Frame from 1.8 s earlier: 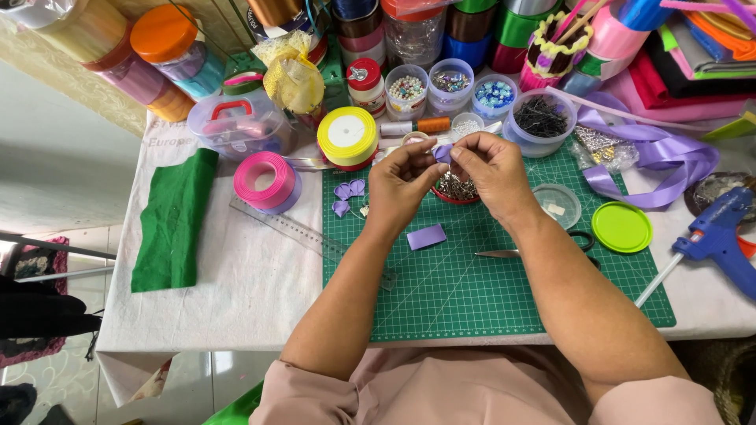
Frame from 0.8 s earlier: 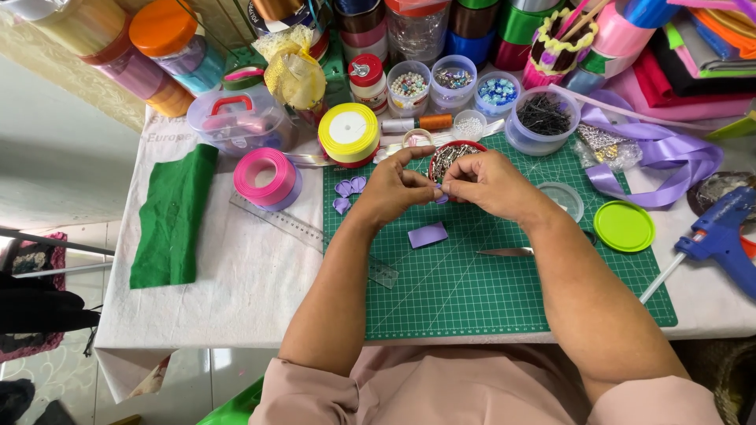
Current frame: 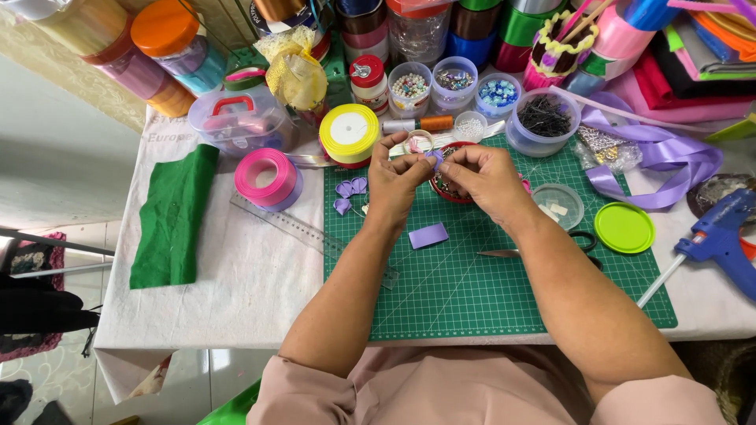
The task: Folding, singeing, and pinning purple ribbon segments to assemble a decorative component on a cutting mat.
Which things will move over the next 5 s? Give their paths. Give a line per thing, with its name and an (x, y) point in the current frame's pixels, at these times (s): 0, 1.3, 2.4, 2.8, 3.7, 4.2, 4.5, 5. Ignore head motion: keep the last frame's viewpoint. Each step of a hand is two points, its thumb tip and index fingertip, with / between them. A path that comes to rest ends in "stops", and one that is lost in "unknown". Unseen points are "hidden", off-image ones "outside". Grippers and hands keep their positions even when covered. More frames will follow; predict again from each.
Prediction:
small folded purple ribbon petal: (435, 157) (441, 162) (442, 168) (448, 174) (445, 171) (438, 163) (433, 159) (426, 153)
left hand: (433, 159)/(407, 136) (440, 163)/(404, 127) (443, 171)/(416, 132) (449, 171)/(417, 130) (441, 168)/(409, 137) (434, 160)/(404, 137) (429, 157)/(403, 142) (422, 152)/(390, 142)
right hand: (440, 169)/(440, 171) (448, 156)/(447, 158) (451, 161)/(447, 161) (453, 165)/(449, 167) (452, 168)/(449, 169) (445, 167)/(442, 169) (441, 162)/(441, 160) (433, 163)/(431, 162)

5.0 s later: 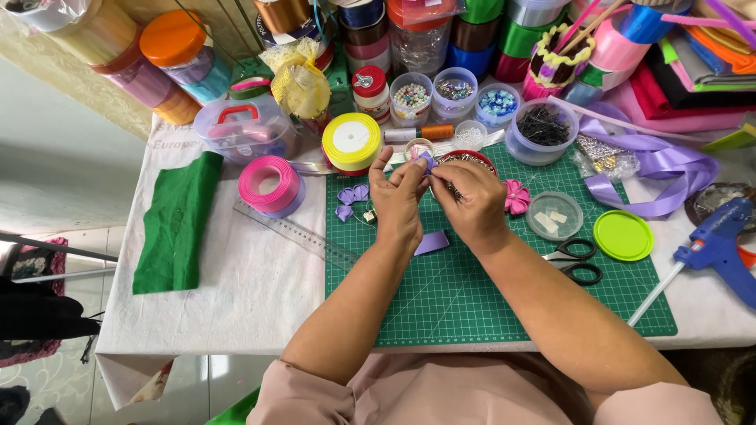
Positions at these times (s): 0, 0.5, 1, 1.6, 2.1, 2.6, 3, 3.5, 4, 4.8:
small folded purple ribbon petal: (426, 162) (423, 163) (424, 162) (425, 164) (425, 163) (429, 162) (434, 165) (393, 155) (334, 140) (334, 145)
needle with white thread: hidden hidden hidden hidden (442, 158) (436, 163) (439, 161) (448, 150) (443, 140) (348, 136)
left hand: (423, 160)/(391, 150) (422, 164)/(384, 154) (423, 165)/(387, 157) (427, 167)/(387, 154) (420, 161)/(378, 149) (425, 162)/(382, 147) (433, 166)/(390, 140) (393, 152)/(351, 121) (330, 137)/(291, 126) (330, 142)/(291, 133)
right hand: (434, 171)/(431, 170) (426, 170)/(426, 172) (427, 168)/(430, 173) (432, 169)/(434, 173) (446, 160)/(441, 160) (435, 167)/(436, 164) (439, 161)/(440, 159) (451, 152)/(451, 148) (451, 141)/(447, 132) (358, 133)/(361, 142)

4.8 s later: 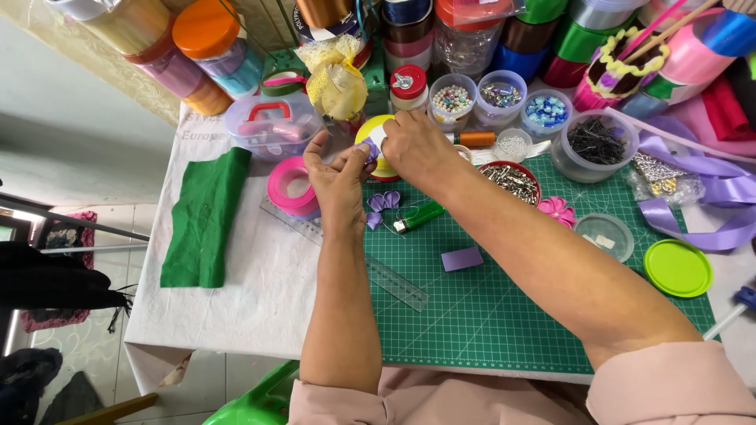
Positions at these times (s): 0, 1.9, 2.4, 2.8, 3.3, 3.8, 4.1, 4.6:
small folded purple ribbon petal: (370, 150) (402, 187) (345, 143) (388, 186) (405, 195) (406, 209) (420, 224) (435, 239)
string of purple ribbon petals: (380, 207) (380, 207) (380, 207) (380, 207) (380, 207) (415, 211) (439, 220) (437, 245)
needle with white thread: (383, 139) hidden hidden hidden hidden (408, 186) (441, 199) (446, 231)
left hand: (366, 148)/(325, 134) (399, 186)/(382, 161) (339, 144)/(312, 148) (388, 184)/(368, 165) (399, 200)/(397, 185) (412, 210)/(401, 188) (422, 221)/(411, 196) (441, 242)/(433, 217)

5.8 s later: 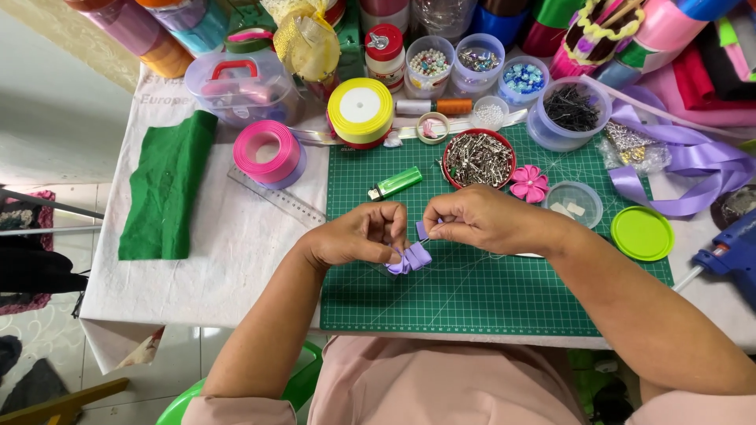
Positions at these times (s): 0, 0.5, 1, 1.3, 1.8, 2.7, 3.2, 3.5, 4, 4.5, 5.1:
small folded purple ribbon petal: (397, 262) (394, 241) (373, 238) (385, 245) (445, 270) (474, 316) (436, 220) (450, 175) (443, 177) (444, 180) (447, 191)
string of purple ribbon petals: (413, 257) (407, 233) (390, 229) (387, 235) (437, 272) (488, 295) stops
needle with white thread: (426, 237) (441, 213) (444, 229) (478, 198) (483, 180) (458, 171) (464, 180) (464, 177) (458, 178) (454, 181) (457, 188)
left hand: (402, 262)/(394, 240) (392, 242)/(391, 228) (369, 237)/(370, 225) (378, 244)/(383, 236) (446, 273)/(452, 261) (470, 309)/(451, 299) (435, 216)/(407, 194) (448, 173)/(416, 150) (440, 173)/(414, 160) (442, 175)/(413, 159) (445, 188)/(423, 159)
right hand: (428, 233)/(436, 241) (443, 218)/(442, 220) (447, 228)/(438, 230) (488, 196)/(478, 198) (491, 178)/(484, 179) (458, 170)/(458, 170) (487, 170)/(469, 179) (481, 183)/(468, 175) (461, 178)/(460, 171) (455, 185)/(454, 177) (464, 195)/(456, 182)

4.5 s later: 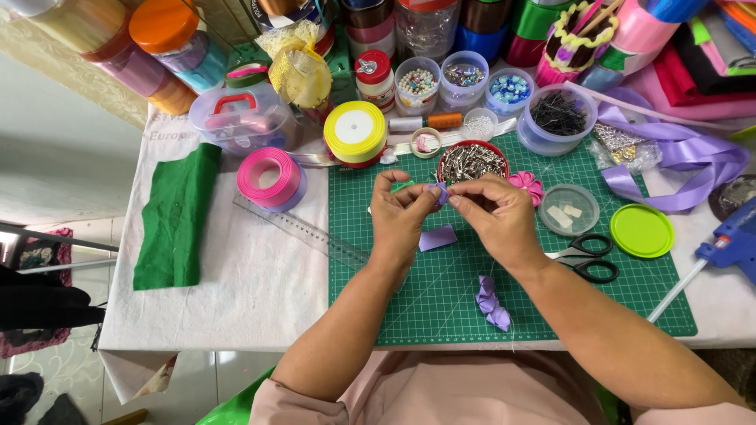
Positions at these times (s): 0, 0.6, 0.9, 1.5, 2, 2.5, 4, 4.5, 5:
small folded purple ribbon petal: (439, 194) (443, 204) (442, 206) stops
left hand: (437, 189)/(409, 175) (441, 201)/(418, 175) (440, 205)/(419, 176) (441, 208)/(425, 179) (442, 210)/(430, 185) stops
right hand: (450, 198)/(448, 190) (459, 207)/(450, 195) (458, 210)/(450, 196) (461, 212)/(450, 200) stops

